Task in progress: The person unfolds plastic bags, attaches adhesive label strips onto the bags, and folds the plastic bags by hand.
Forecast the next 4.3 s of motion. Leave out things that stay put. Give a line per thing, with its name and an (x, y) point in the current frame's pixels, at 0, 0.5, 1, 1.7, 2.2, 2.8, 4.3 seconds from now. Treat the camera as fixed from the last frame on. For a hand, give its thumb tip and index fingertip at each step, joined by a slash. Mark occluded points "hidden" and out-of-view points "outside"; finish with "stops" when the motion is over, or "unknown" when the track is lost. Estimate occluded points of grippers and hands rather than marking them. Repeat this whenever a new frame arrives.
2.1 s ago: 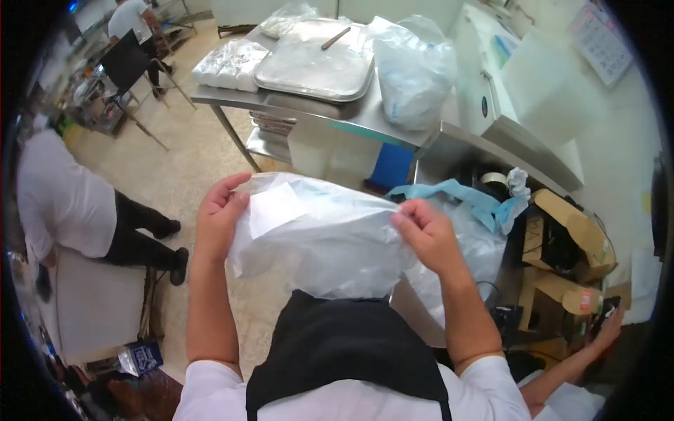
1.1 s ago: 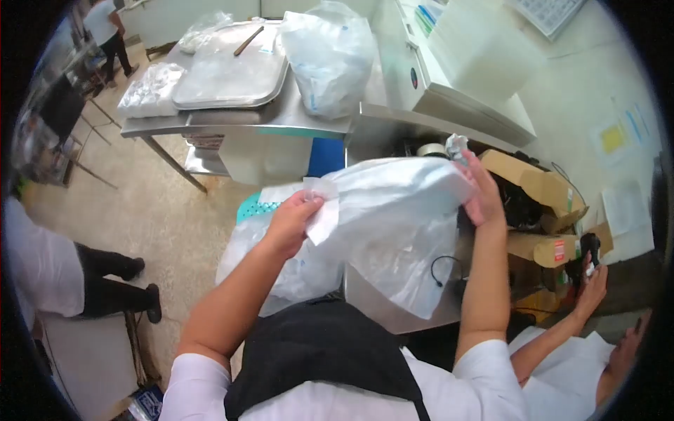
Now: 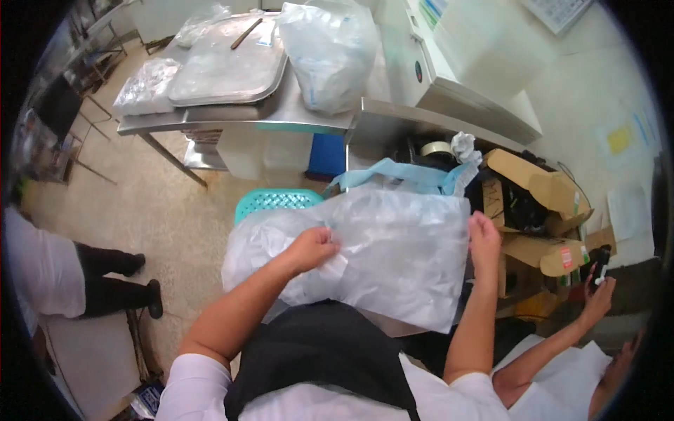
translucent white plastic bag: (398, 253) (426, 245) stops
blue label backing strip: (413, 176) (429, 174) (366, 217) (369, 242) (348, 254) (350, 264) (339, 256)
small white printed label: hidden hidden hidden hidden hidden (341, 229) (406, 259)
left hand: (337, 248)/(340, 248) (339, 259)/(319, 234) (341, 226)/(366, 240) (372, 276)/(380, 267) (336, 207)/(342, 216) (339, 214)/(343, 228) (311, 201)/(324, 208)
right hand: (470, 221)/(473, 217) (466, 164)/(463, 160) (336, 312)/(333, 303) (372, 225)/(366, 224) (370, 239)/(373, 229) (358, 239)/(357, 229) (416, 270)/(411, 259)

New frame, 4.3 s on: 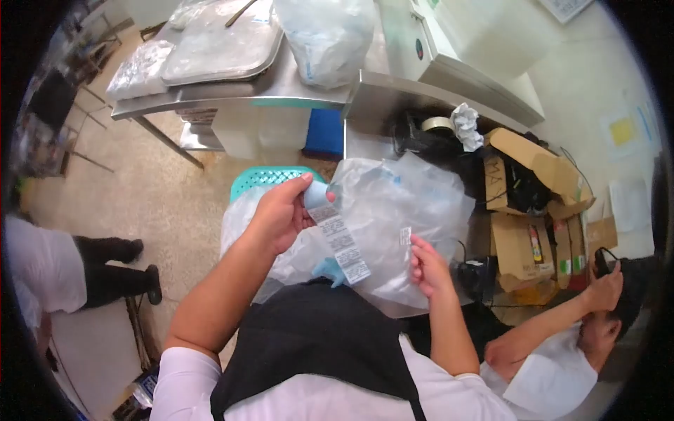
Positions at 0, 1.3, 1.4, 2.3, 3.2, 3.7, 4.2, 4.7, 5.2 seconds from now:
translucent white plastic bag: (402, 226) (402, 226) (402, 226) (402, 226) (348, 213) (392, 210) (473, 192) (329, 193) (355, 170)
blue label backing strip: (335, 232) (359, 265) (331, 234) (449, 131) (425, 149) stops
small white printed label: (405, 237) hidden hidden (408, 237) (374, 201) hidden hidden hidden hidden
left hand: (306, 174)/(320, 182) (391, 231)/(390, 240) (365, 205)/(366, 212) (337, 226)/(330, 211) (262, 168)/(266, 176) (375, 254)/(377, 250) (319, 204)/(311, 159) (258, 186)/(261, 158) (275, 203)/(266, 142)
right hand: (415, 249)/(410, 238) (361, 245)/(365, 211) (381, 222)/(378, 205) (484, 142)/(492, 127) (430, 179)/(434, 174) (368, 261)/(367, 234) (568, 154)/(536, 134) (425, 114)/(402, 117) (361, 192)/(362, 164)

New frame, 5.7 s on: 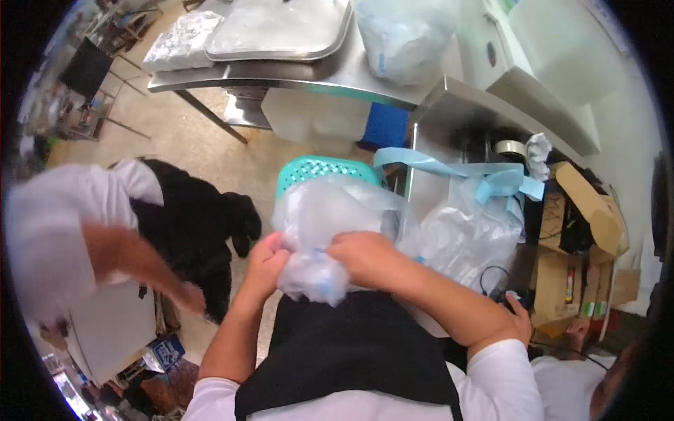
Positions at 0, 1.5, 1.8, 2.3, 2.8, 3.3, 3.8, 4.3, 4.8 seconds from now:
translucent white plastic bag: (332, 232) (325, 205) stops
blue label backing strip: (479, 176) (479, 176) (485, 181) (502, 146) (385, 176) (347, 239) (358, 238) (372, 238) (376, 238)
small white printed label: hidden hidden hidden hidden hidden (437, 232) (376, 265) (392, 263) (378, 262)
left hand: (288, 255)/(298, 248) (329, 214)/(313, 172) (337, 226)/(327, 189) (479, 153)/(494, 122) (397, 146)/(421, 119) (240, 319)/(273, 296) (335, 248)/(340, 236) (381, 274)/(383, 267) (374, 281)/(385, 268)
right hand: (340, 266)/(333, 260) (432, 181)/(442, 156) (450, 168)/(448, 162) (553, 157)/(551, 140) (419, 259)/(425, 185) (405, 198)/(402, 186) (388, 239)/(374, 224) (410, 288)/(415, 267) (397, 280)/(399, 268)

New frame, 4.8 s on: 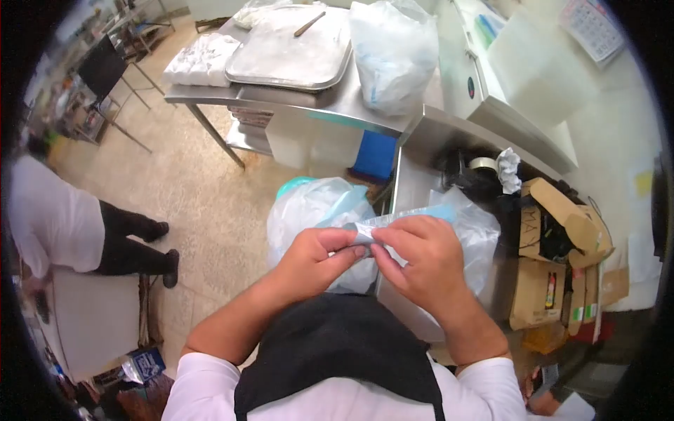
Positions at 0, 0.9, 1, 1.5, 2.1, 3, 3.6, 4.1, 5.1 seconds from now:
blue label backing strip: (363, 230) (367, 227) (366, 224) (374, 223) (374, 222) (423, 220) (528, 218) (562, 209) (579, 294)
small white printed label: (365, 230) (437, 217) (479, 215) (452, 275) (439, 274) stops
left hand: (363, 255)/(371, 247) (357, 263)/(372, 252) (352, 259)/(363, 250) (358, 248)/(370, 236) (359, 248)/(367, 234) (401, 237)/(417, 229) (416, 238)/(426, 215) (407, 266)/(409, 243) (557, 263)/(557, 270)
right hand: (381, 250)/(382, 237) (450, 226)/(452, 218) (485, 224)/(487, 218) (451, 276)/(455, 277) (437, 289)/(437, 282) (429, 278)/(456, 241) (623, 193)/(621, 178) unknown

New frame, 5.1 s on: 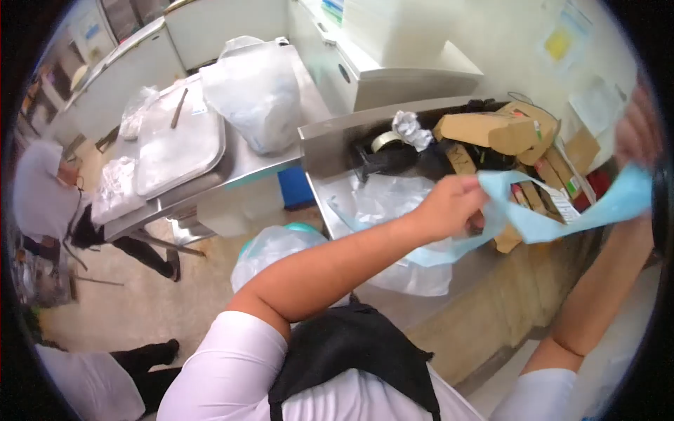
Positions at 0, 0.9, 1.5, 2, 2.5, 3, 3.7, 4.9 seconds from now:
blue label backing strip: (527, 216) (526, 115) (427, 164) (418, 178) stops
translucent white plastic bag: (395, 221) (395, 221) (398, 237) (400, 239) (398, 237) (400, 240) (403, 237) (403, 229)
left hand: (489, 197)/(495, 201) (344, 251)/(337, 234) (353, 267)/(347, 269) (363, 265)/(356, 266) (365, 271)/(357, 272) (366, 270)/(360, 269) (382, 253)/(378, 260) (371, 213)/(385, 227)

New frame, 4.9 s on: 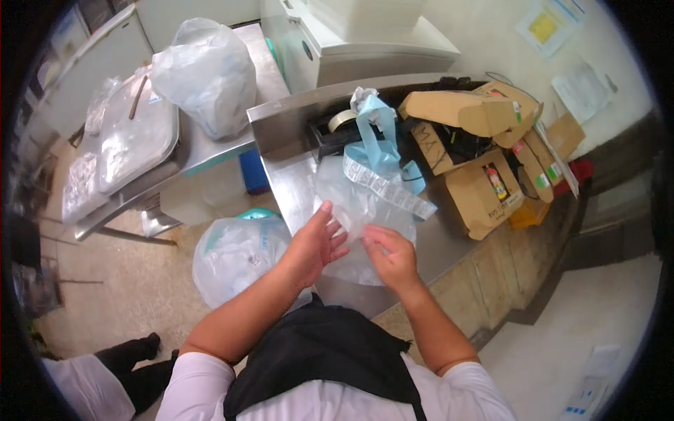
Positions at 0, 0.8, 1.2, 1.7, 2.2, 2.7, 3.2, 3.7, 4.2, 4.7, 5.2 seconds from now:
translucent white plastic bag: (361, 216) (360, 218) (361, 220) (357, 224) (351, 219) (381, 193) (363, 228) (395, 211) (578, 192) (578, 163) (266, 236)
translucent white plastic bag: hidden hidden hidden hidden hidden (344, 260) (306, 214) (317, 209) (341, 215) (329, 237) (329, 237)
left hand: (320, 200)/(341, 214) (326, 204)/(361, 219) (333, 229)/(340, 235) (342, 237)/(351, 235) (295, 192)/(319, 184) (362, 160)/(384, 157) (385, 239)/(383, 221) (365, 235)/(358, 215) (362, 234)/(360, 206) (326, 227)/(323, 205) (209, 302)/(185, 287)
right hand: (365, 244)/(364, 236) (348, 232)/(356, 205) (354, 235)/(359, 229) (401, 220)/(406, 209) (398, 195)/(395, 185) (411, 191)/(415, 167) (420, 223)/(429, 178) (437, 204)/(426, 190) (606, 160)/(627, 145) (555, 124)/(564, 100) (250, 219)/(251, 210)

